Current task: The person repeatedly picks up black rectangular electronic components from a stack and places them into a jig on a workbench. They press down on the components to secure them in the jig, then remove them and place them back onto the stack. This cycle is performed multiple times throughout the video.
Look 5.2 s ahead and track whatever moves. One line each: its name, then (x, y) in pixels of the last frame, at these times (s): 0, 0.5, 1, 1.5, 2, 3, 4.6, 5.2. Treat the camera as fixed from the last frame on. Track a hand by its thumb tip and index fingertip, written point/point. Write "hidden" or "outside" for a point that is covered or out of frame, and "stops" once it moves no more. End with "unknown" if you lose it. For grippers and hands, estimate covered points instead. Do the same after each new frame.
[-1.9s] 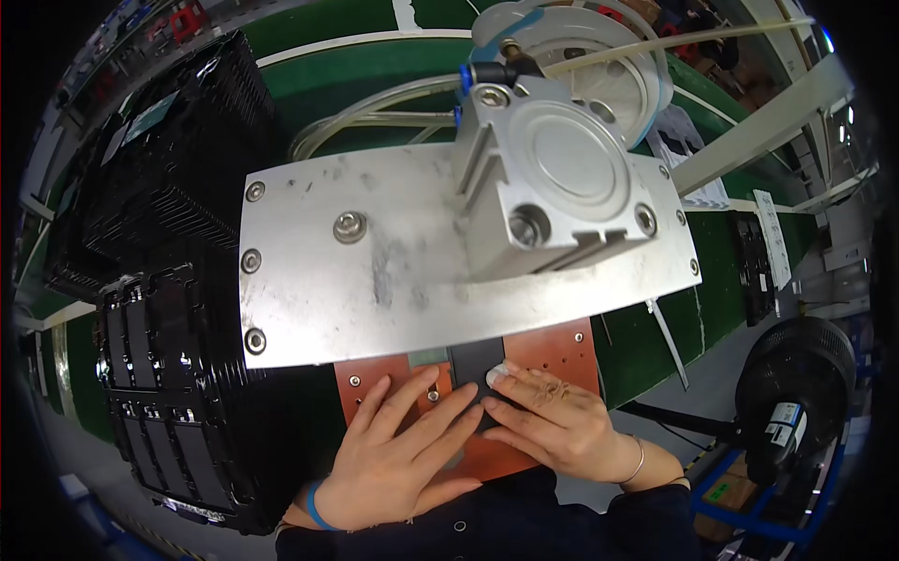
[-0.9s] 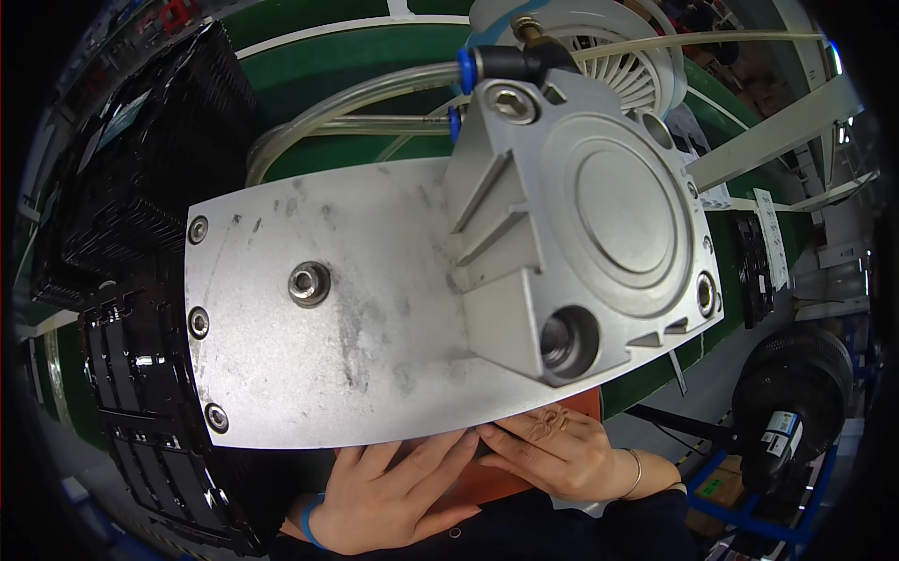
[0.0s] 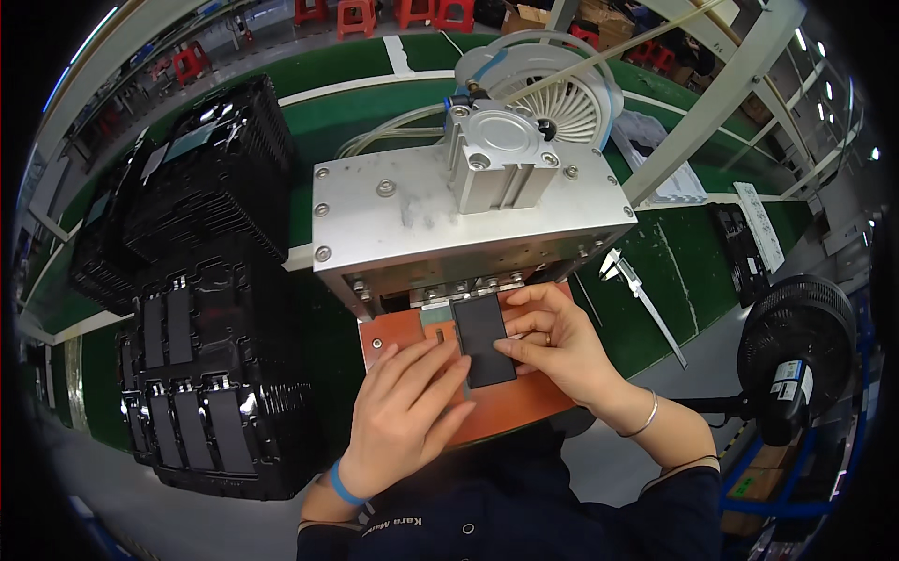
black rectangular battery cell: (483, 341) (426, 427) (209, 320) stops
black rectangular battery cell: (192, 428) (192, 428) (192, 428) (192, 428) (273, 423) (487, 377) (479, 345) (480, 365)
black rectangular battery cell: (180, 325) (180, 325) (192, 305) (202, 290) (196, 296) (227, 292) stops
left hand: (466, 407)/(463, 362) (429, 422)/(416, 397) (211, 286)/(209, 275) (211, 301)/(179, 275) (201, 302)/(182, 296) (482, 458)/(467, 413) (468, 439)/(465, 388) (480, 448)/(474, 398)
right hand: (501, 348)/(507, 307) (459, 426)/(452, 361) (430, 486)/(409, 475) (224, 418)/(219, 407) (219, 433)/(211, 422) (517, 362)/(497, 348) (500, 394)/(493, 359) (504, 401)/(497, 365)

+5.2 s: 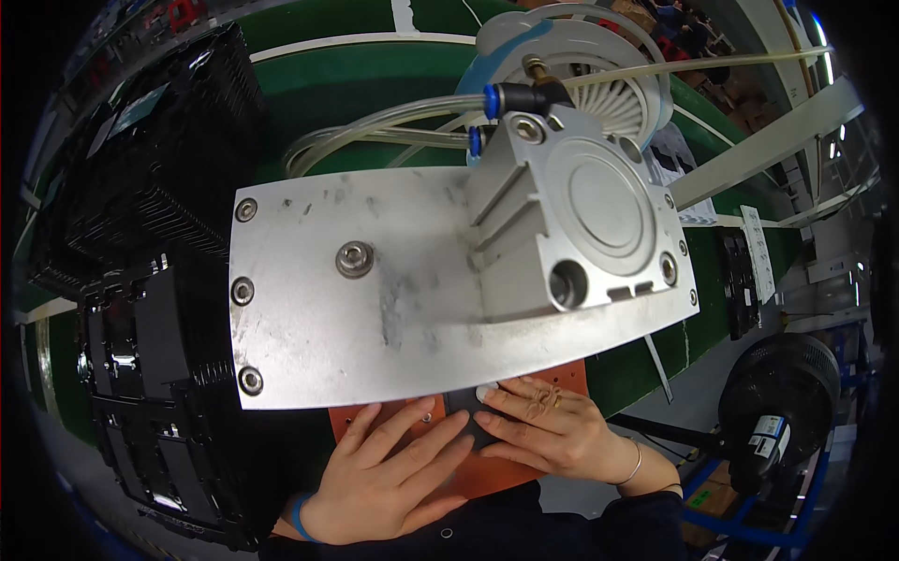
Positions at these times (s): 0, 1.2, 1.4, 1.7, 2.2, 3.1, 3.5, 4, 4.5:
black rectangular battery cell: (466, 414) (463, 411) (469, 398) (480, 404) (324, 521) (122, 350) stops
black rectangular battery cell: (163, 325) (163, 325) (163, 325) (163, 325) (163, 325) (359, 484) (477, 431) stops
left hand: (460, 500)/(457, 448) (457, 497)/(456, 449) (453, 493)/(459, 447) (448, 470)/(448, 435) (331, 522)/(295, 502) (114, 478)/(97, 474) (452, 501)/(449, 469) (469, 509)/(467, 452) (460, 512)/(459, 452)
right hand: (489, 451)/(486, 417) (488, 458)/(474, 424) (516, 437)/(516, 371) (507, 410)/(517, 350) (375, 504)/(324, 473) (424, 452)/(367, 449) (508, 413)/(490, 402) (493, 391)/(473, 379) (490, 467)/(489, 434)

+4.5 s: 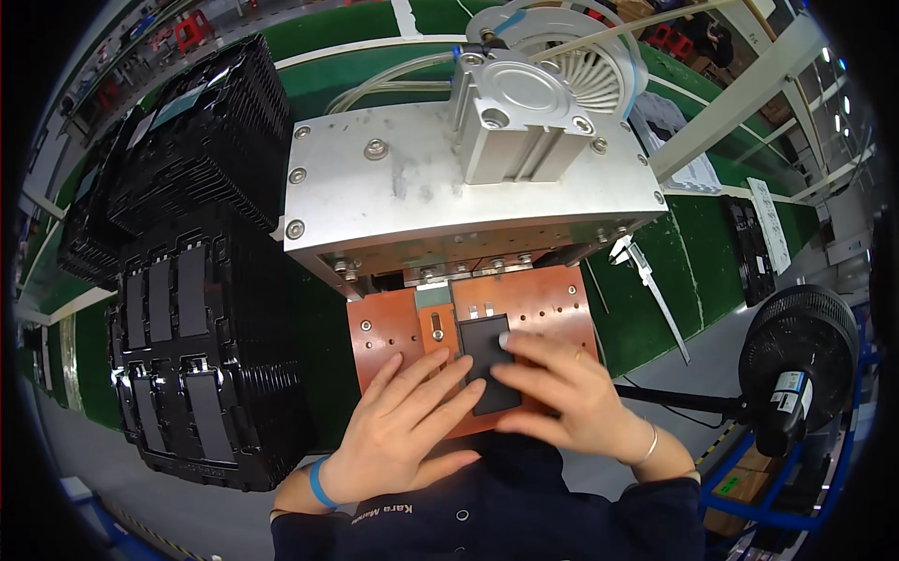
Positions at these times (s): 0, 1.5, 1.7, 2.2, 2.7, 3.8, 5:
black rectangular battery cell: (489, 365) (481, 337) (484, 321) (322, 445) (175, 417) stops
black rectangular battery cell: (148, 412) (148, 412) (148, 412) (148, 412) (153, 411) (199, 304) (201, 296)
black rectangular battery cell: (209, 417) (209, 417) (209, 417) (209, 417) (221, 423) (495, 356) (486, 362)
left hand: (476, 454)/(474, 386) (476, 429)/(470, 371) (471, 416)/(477, 361) (326, 450)/(257, 426) (164, 414)/(149, 412) (195, 306)/(189, 324) (473, 464)/(475, 394)
right hand: (505, 405)/(501, 365) (500, 407)/(481, 360) (531, 355)/(529, 291) (410, 437)/(405, 398) (240, 391)/(232, 382) (532, 356)/(507, 339) (504, 384)/(499, 347)

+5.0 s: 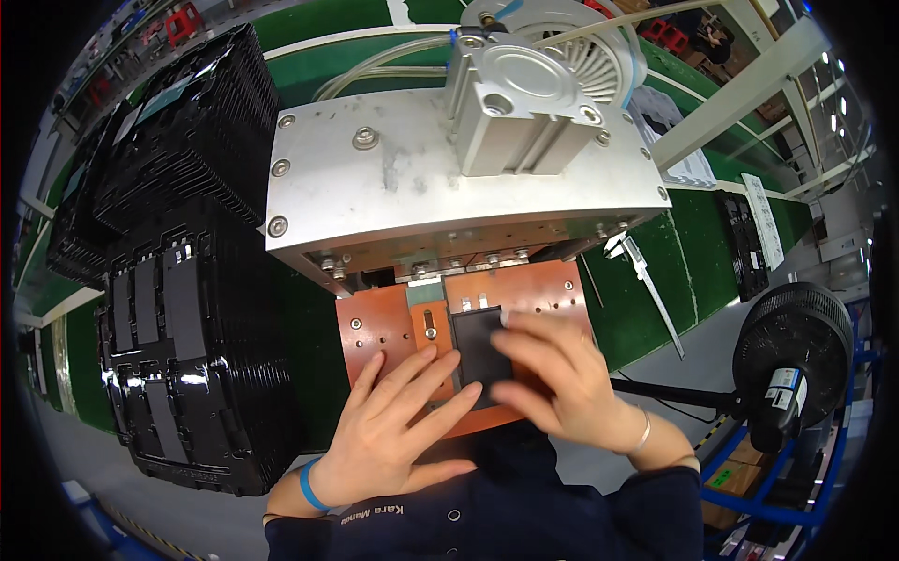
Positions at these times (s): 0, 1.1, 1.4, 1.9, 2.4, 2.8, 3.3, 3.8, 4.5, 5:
black rectangular battery cell: (187, 292) (187, 292) (187, 292) (187, 292) (194, 311) (210, 295) (492, 361) (486, 359) (485, 356) (477, 325)
black rectangular battery cell: (482, 359) (479, 346) (478, 320) (507, 335) (132, 410) (139, 412) stops
left hand: (469, 462)/(470, 392) (459, 446)/(457, 389) (456, 435)/(459, 383) (469, 432)/(431, 365) (132, 409)/(117, 394) (133, 411)/(125, 391) (431, 487)/(425, 454) (488, 457)/(483, 393) (459, 458)/(455, 384) (455, 445)/(454, 375)
right hand: (500, 382)/(495, 344) (491, 389)/(488, 352) (500, 393)/(482, 354) (509, 362)/(539, 329) (231, 306)/(189, 293) (238, 307)/(214, 290) (528, 375)/(505, 360) (501, 331)/(480, 305) (503, 402)/(495, 358) (497, 382)/(491, 343)

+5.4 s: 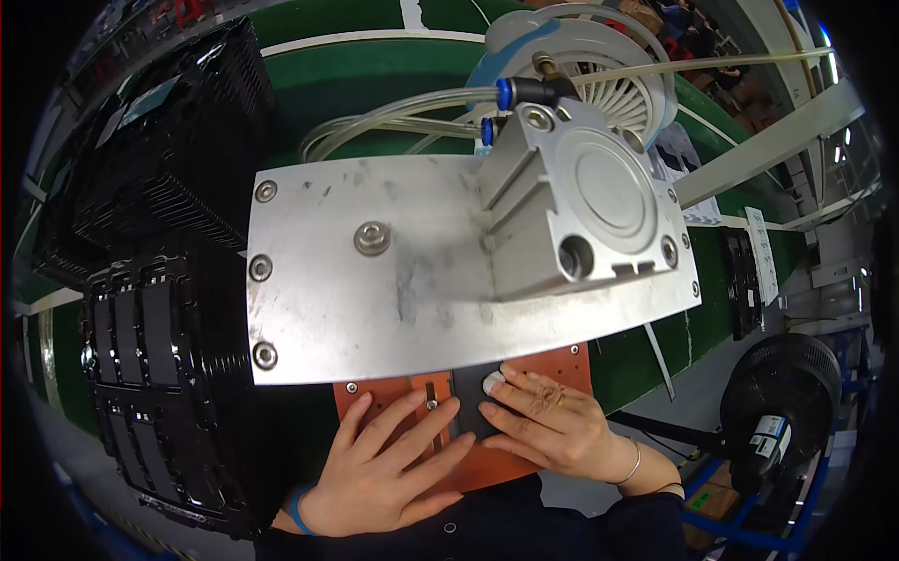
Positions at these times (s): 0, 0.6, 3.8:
black rectangular battery cell: (160, 334) (160, 334) (101, 289)
black rectangular battery cell: (129, 337) (129, 337) (74, 297)
black rectangular battery cell: (152, 456) (152, 456) (94, 418)
black rectangular battery cell: (475, 397) (474, 407) (124, 408)
black rectangular battery cell: (125, 446) (125, 446) (72, 415)
black plastic tray: (146, 393) (146, 393) (85, 366)
right hand: (491, 441)/(491, 407) (492, 459)/(471, 424) unknown

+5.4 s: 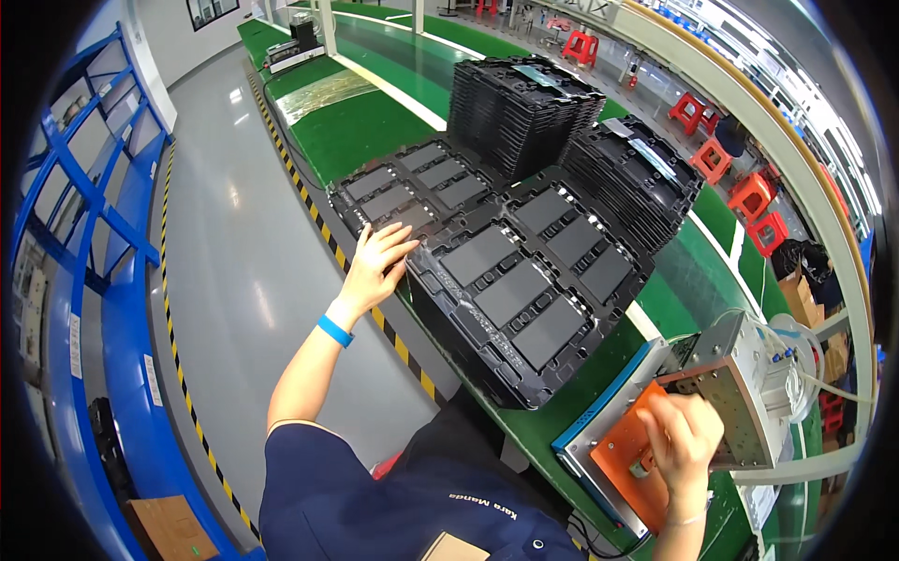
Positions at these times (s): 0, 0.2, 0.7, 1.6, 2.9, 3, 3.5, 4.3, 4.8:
black rectangular battery cell: (605, 272) (605, 272) (598, 267) (671, 478) (645, 476) (653, 472) (662, 454) (670, 451) (674, 459)
black rectangular battery cell: (542, 210) (542, 210) (536, 205) (585, 236) (617, 291) stops
left hand: (401, 266)/(414, 244) (393, 263)/(400, 239) (533, 218)/(514, 193) (590, 231)/(569, 228) (581, 524)/(626, 489) (586, 513)/(634, 478) (616, 461)/(633, 441) (609, 465)/(624, 452) (635, 476)/(656, 437)
right hand: (643, 420)/(655, 410) (635, 349)/(645, 336) (598, 265)/(602, 260) (663, 488)/(674, 467) (651, 469)/(668, 446) (651, 482)/(676, 458) (630, 488)/(653, 465) (640, 486)/(660, 455) (659, 479)/(676, 477)

